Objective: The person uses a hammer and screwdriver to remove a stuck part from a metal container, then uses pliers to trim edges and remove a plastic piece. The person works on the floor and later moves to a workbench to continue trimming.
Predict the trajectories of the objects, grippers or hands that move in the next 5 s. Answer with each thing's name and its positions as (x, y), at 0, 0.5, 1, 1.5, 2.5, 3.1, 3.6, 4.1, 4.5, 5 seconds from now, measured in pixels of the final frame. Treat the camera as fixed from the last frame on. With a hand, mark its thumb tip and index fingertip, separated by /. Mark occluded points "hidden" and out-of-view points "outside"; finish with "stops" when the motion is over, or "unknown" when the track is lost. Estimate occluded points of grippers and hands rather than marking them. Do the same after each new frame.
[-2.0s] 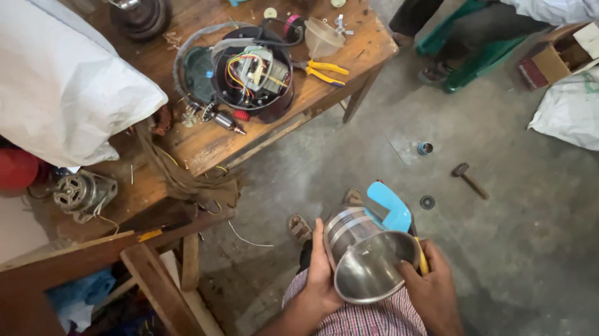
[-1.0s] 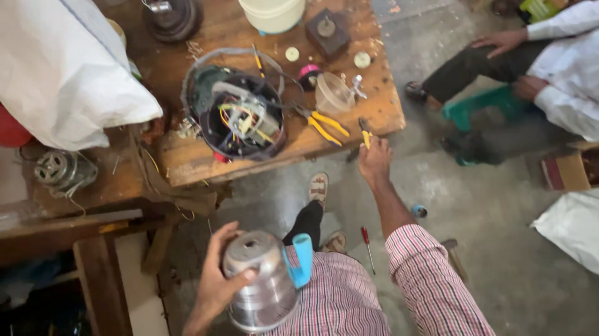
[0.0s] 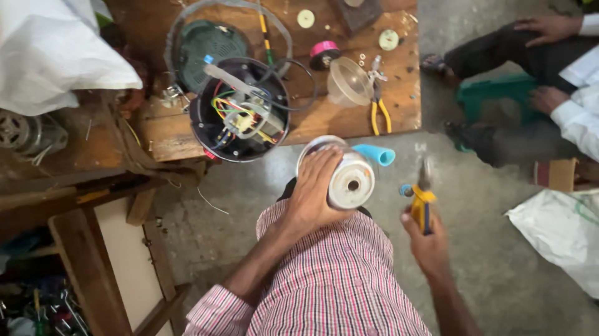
steel mixer jar with blue handle: (341, 175) (345, 144) (339, 142) (339, 145) (339, 145) (339, 144) (338, 142) (339, 141) (343, 132) (346, 132)
yellow and blue combination pliers: (424, 198) (386, 185) (376, 166) (378, 169) (367, 163) (373, 157) (375, 158) (401, 154) (372, 170) (360, 174)
left hand: (350, 212)/(337, 151) (347, 182)/(357, 132) (334, 179)/(351, 131) (329, 183)/(353, 133) (330, 182)/(355, 130) (327, 182)/(355, 130) (327, 178)/(352, 127) (330, 180)/(349, 122) (346, 165)/(341, 107) (347, 160)/(341, 102)
right hand: (409, 212)/(409, 209) (390, 208)/(399, 191) (388, 182)/(400, 161) (391, 183)/(401, 168) (388, 167)/(373, 145) (395, 155)/(376, 138) (397, 161)/(399, 151) (427, 164)/(409, 137) (364, 184)/(378, 191) (353, 183)/(357, 186)

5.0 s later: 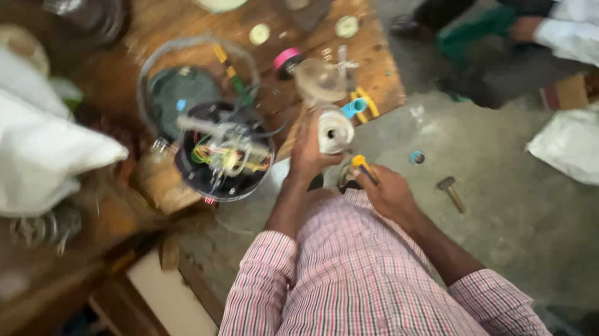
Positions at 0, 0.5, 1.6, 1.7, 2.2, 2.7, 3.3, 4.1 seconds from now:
steel mixer jar with blue handle: (333, 131) (369, 170) (587, 216) outside outside outside (455, 212) (437, 205)
yellow and blue combination pliers: (360, 164) (449, 263) outside outside outside outside (497, 184) (490, 181)
left hand: (343, 157)/(318, 104) (367, 192)/(346, 139) outside/(582, 188) outside outside outside (463, 213)/(447, 207) (427, 219)/(426, 200)
right hand: (356, 178)/(360, 178) (442, 254)/(427, 262) (558, 325)/(539, 328) (597, 325)/(578, 324) outside outside (494, 187)/(498, 182) (454, 189)/(453, 187)

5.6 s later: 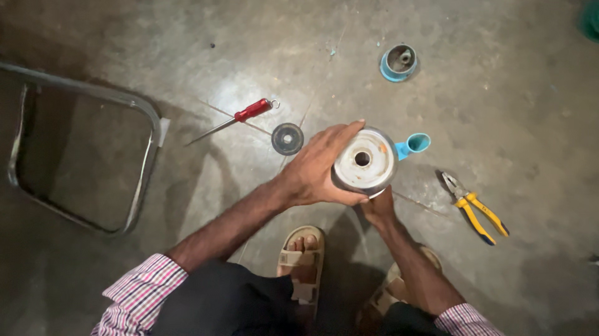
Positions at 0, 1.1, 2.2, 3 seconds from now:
steel mixer jar with blue handle: (365, 161) (376, 170) (380, 167) (380, 164)
yellow and blue combination pliers: (471, 205) (473, 206) (412, 206) (404, 202)
left hand: (360, 201)/(360, 120) (367, 211)/(370, 131) (377, 207)/(371, 130) (379, 201)/(371, 124)
right hand: (344, 179)/(354, 151) (450, 215)/(485, 204) (446, 227)/(445, 221) (433, 221)/(450, 218)

